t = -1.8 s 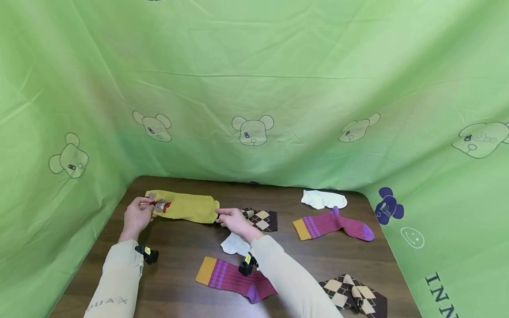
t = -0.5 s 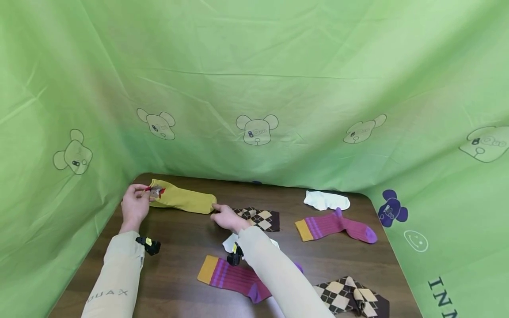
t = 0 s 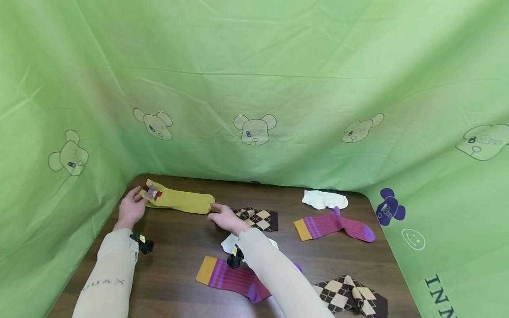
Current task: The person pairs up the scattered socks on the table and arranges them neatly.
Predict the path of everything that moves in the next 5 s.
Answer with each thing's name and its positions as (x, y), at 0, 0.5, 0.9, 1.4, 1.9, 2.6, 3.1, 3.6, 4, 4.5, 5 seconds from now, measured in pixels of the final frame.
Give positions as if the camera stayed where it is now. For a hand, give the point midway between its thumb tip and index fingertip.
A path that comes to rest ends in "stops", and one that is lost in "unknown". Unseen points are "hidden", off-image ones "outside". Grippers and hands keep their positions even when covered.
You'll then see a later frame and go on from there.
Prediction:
left hand: (144, 194) (142, 196) (151, 187) (163, 180) (180, 176) (204, 178) (221, 191) (228, 205) (232, 214) stops
right hand: (213, 211) (211, 202) (218, 194) (225, 190) (234, 187) (248, 187) (259, 193) (266, 198) (271, 204) (276, 207) (275, 213)

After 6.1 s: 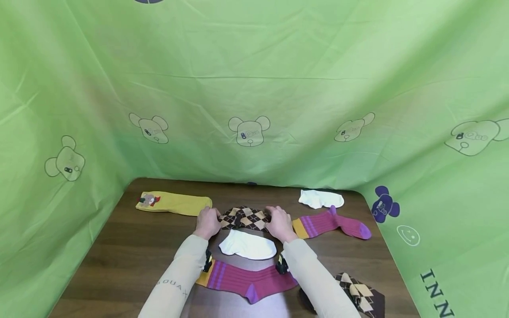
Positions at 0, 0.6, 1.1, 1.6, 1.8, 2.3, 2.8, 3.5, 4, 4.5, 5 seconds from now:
brown argyle sock: (243, 218) (243, 216) (241, 216) (239, 213) (237, 212) (235, 208) (233, 208) (231, 209) (230, 210) (227, 211) (221, 212)
left hand: (223, 222) (222, 214) (219, 205) (214, 202) (210, 200) (206, 197) (201, 194) (196, 199) (195, 196) (191, 194) (184, 194)

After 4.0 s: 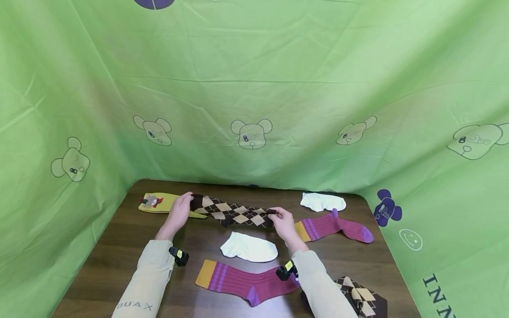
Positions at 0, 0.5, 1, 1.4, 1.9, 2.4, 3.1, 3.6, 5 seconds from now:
brown argyle sock: (231, 212) (229, 213) (223, 214) (216, 216) (209, 219) (200, 213) (189, 212) (183, 220) (176, 230)
left hand: (197, 197) (193, 195) (186, 195) (178, 195) (169, 198) (159, 192) (147, 189) (144, 200) (137, 216)
right hand: (273, 215) (270, 218) (264, 219) (258, 220) (252, 223) (243, 216) (234, 214) (228, 220) (212, 236)

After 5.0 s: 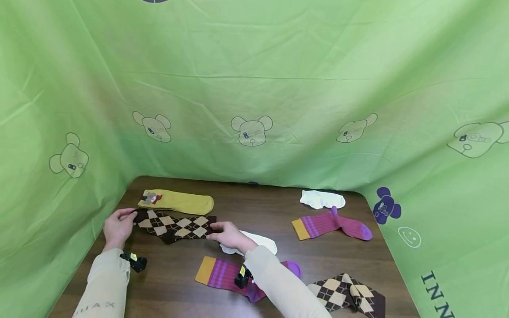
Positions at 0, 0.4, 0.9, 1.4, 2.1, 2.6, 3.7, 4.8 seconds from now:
left hand: (136, 213) (134, 217) (138, 205) (146, 194) (160, 189) (172, 190) (192, 191) (216, 197)
right hand: (212, 233) (211, 234) (212, 226) (221, 213) (233, 207) (243, 206) (264, 202) (286, 205)

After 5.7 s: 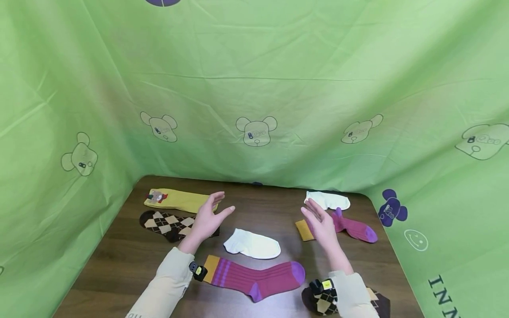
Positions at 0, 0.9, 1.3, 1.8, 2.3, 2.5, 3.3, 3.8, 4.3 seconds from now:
brown argyle sock: (328, 299) (328, 299) (328, 299) (328, 299) (328, 299) (328, 299) (328, 299) (328, 299) (342, 293)
left hand: (232, 201) (254, 214) (262, 220) (274, 230) (290, 251) (298, 257) (316, 277) (322, 300) (317, 316)
right hand: (312, 204) (337, 208) (347, 212) (359, 218) (367, 223) (369, 227) (363, 248) (369, 265) (377, 281)

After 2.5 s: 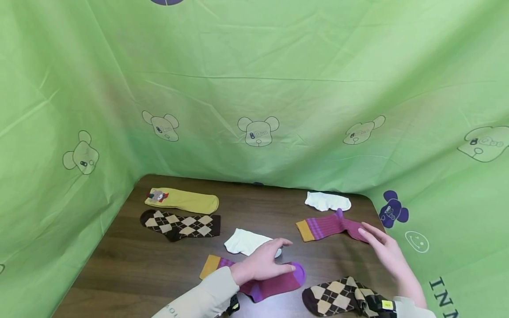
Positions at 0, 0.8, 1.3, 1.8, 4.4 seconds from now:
brown argyle sock: (348, 295) (348, 295) (348, 295) (348, 295) (343, 279)
left hand: (299, 257) (317, 278) (323, 301) (318, 317) (316, 264)
right hand: (370, 228) (364, 249) (370, 266) (378, 282) (375, 274)

